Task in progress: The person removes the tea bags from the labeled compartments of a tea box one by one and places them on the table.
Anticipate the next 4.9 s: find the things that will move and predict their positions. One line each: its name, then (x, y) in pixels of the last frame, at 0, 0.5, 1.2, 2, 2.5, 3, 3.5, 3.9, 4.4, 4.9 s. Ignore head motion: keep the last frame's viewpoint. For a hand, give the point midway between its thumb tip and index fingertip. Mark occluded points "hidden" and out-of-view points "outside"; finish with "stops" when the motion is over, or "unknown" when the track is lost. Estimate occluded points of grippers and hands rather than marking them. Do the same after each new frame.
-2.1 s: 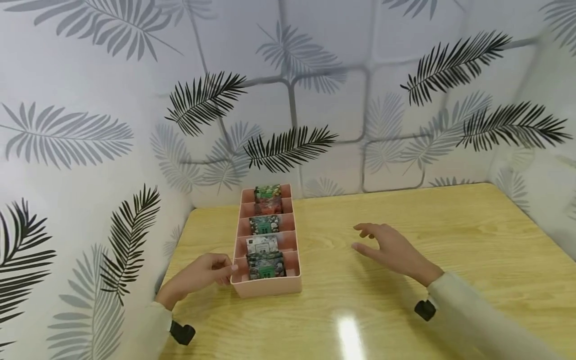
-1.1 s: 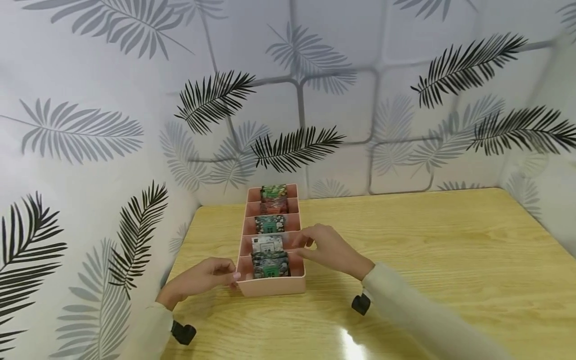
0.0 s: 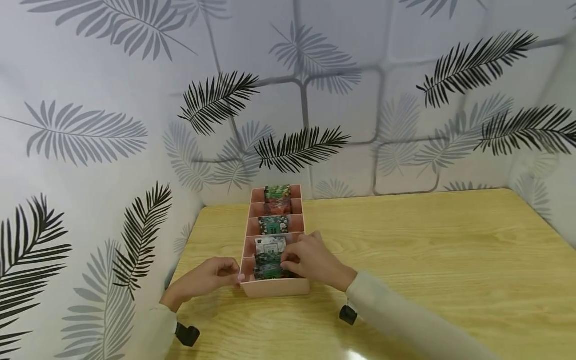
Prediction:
dark blue tea bag with green label: (273, 272) (277, 265) (288, 248) (313, 225) (328, 220) (337, 216) (336, 216) (331, 216) (324, 214) (321, 212)
right hand: (284, 259) (290, 246) (302, 228) (326, 208) (339, 204) (347, 200) (346, 199) (339, 199) (334, 200) (331, 200)

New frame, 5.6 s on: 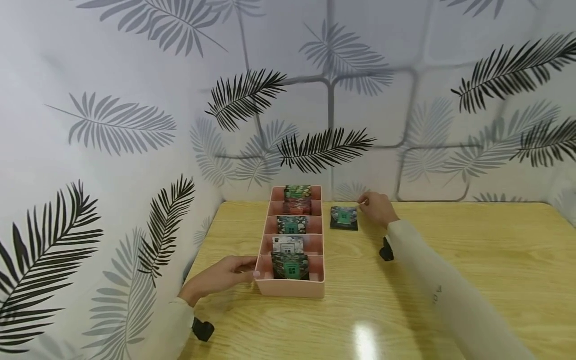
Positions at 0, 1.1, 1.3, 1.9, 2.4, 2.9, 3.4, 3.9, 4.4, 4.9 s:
dark floral tea bag with green label: (291, 267) (291, 267) (291, 267) (291, 267) (291, 267) (290, 269) (289, 269) (292, 264) (299, 251) (311, 239)
right hand: (355, 202) (333, 222) (325, 227) (306, 251) (306, 258) (305, 257) (302, 259) (305, 249) (314, 237) (327, 226)

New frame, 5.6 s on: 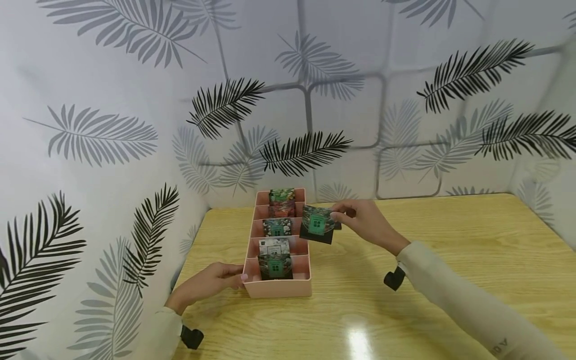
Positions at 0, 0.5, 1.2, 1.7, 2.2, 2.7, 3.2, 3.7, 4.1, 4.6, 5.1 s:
dark floral tea bag with green label: (318, 224) (331, 219) (348, 216) (357, 216) stops
right hand: (329, 212) (341, 207) (355, 203) (362, 203) (365, 203) (365, 201) (363, 202) (361, 203) (363, 201) (362, 204) (351, 206)

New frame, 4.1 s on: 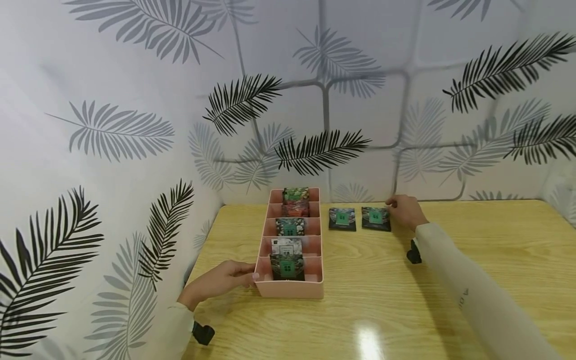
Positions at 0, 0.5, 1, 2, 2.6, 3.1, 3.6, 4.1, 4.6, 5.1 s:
right hand: (379, 203) (378, 206) (366, 208) (327, 226) (305, 244) (299, 252) (296, 257) (297, 258) (299, 252) (306, 243)

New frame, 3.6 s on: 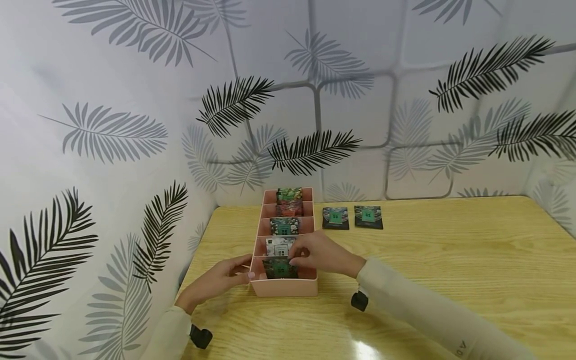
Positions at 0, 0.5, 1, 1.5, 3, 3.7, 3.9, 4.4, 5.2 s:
dark patterned tea bag with green label: (281, 268) (280, 270) (282, 267) (287, 260) (335, 223) (378, 215) (390, 215) (402, 215) (399, 216)
right hand: (291, 255) (291, 257) (293, 251) (299, 242) (346, 209) (384, 200) (393, 199) (404, 200) (399, 201)

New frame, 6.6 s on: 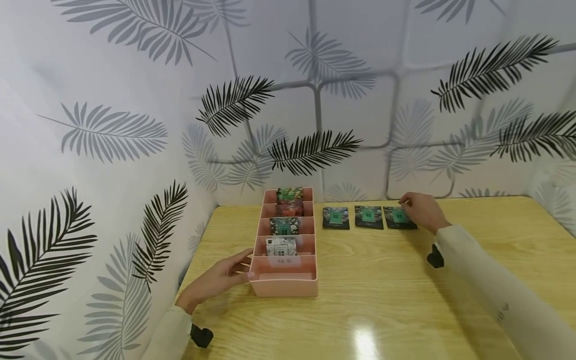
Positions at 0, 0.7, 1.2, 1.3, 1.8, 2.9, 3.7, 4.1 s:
right hand: (393, 202) (362, 203) (345, 207) (339, 208) (315, 217) (293, 237) (287, 245) (289, 242)

